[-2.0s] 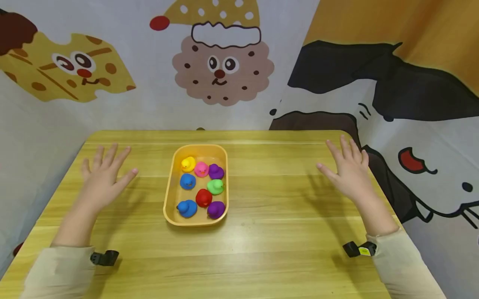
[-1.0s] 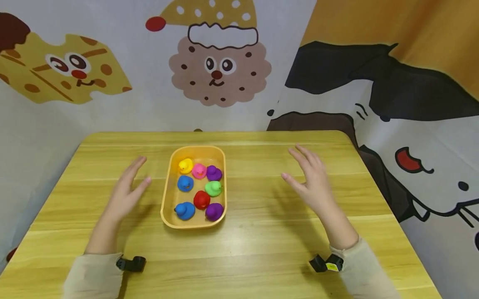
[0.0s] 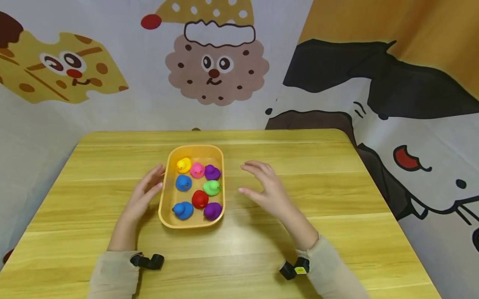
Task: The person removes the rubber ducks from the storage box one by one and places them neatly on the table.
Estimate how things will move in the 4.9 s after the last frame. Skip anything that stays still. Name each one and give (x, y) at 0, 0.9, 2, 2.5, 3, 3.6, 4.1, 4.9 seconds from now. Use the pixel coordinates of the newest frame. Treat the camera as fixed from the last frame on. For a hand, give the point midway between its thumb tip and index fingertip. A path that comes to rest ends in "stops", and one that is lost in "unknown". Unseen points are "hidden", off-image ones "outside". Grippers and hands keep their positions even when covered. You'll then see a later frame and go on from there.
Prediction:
red rubber duck: (200, 199) (200, 199) (199, 200) (200, 200) (199, 199) (201, 187) (211, 175) (231, 165)
right hand: (242, 179) (207, 193) (199, 202) (199, 202) (199, 199) (202, 189) (211, 178) (231, 167)

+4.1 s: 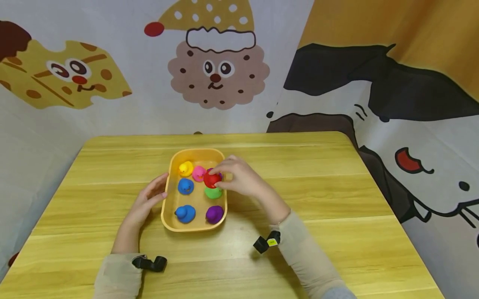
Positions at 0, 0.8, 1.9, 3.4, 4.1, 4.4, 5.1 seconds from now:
red rubber duck: (213, 179) (232, 168) (241, 166) stops
right hand: (213, 181) (233, 170) (242, 166) (242, 169) (238, 163) (231, 165) (207, 181)

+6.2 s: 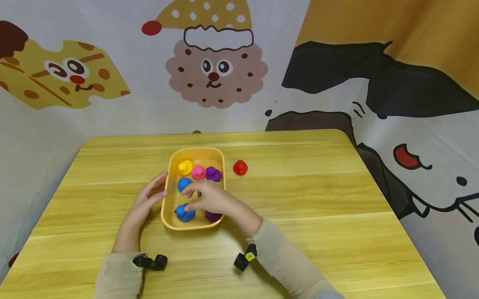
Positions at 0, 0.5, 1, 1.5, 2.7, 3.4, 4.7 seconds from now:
blue rubber duck: (185, 213) (185, 213) (184, 213) (185, 212) (192, 196) (204, 183) (235, 161)
right hand: (183, 203) (180, 210) (179, 214) (179, 213) (187, 194) (202, 184) (235, 163)

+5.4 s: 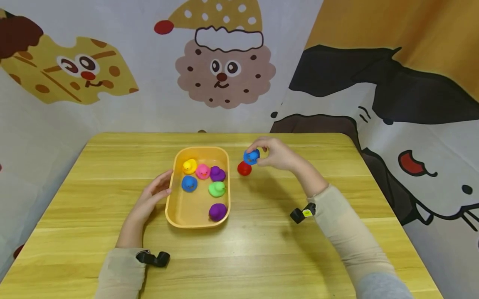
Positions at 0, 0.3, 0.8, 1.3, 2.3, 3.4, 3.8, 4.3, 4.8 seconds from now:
blue rubber duck: (251, 156) (255, 157) (257, 158) (260, 160) (260, 166) stops
right hand: (252, 158) (256, 158) (259, 160) (261, 162) (263, 168) (261, 169) (261, 163) (253, 163) (244, 172)

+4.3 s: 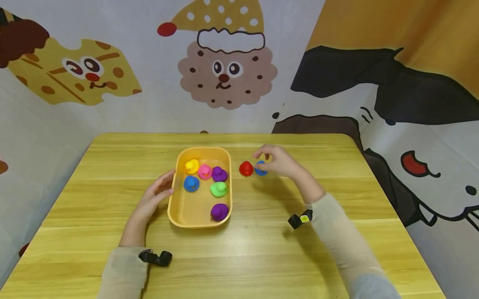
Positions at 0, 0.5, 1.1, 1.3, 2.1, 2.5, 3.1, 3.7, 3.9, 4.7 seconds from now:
purple rubber duck: (219, 212) (219, 212) (219, 212) (219, 212) (219, 212) (219, 212) (217, 212) (217, 212) (217, 211) (215, 202)
right hand: (255, 163) (246, 172) (230, 189) (227, 194) (217, 208) (213, 213) (213, 216) (214, 217) (214, 215) (213, 205)

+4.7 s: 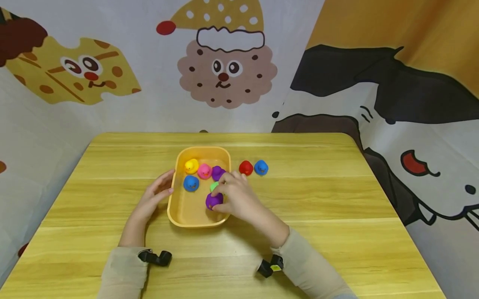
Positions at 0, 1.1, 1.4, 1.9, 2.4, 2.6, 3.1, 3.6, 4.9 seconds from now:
purple rubber duck: (215, 201) (227, 183) (235, 176) (251, 167) (264, 160) (267, 158) (274, 158) (277, 161) (277, 166)
right hand: (212, 204) (229, 185) (237, 178) (255, 168) (267, 161) (270, 159) (277, 157) (280, 160) (280, 166)

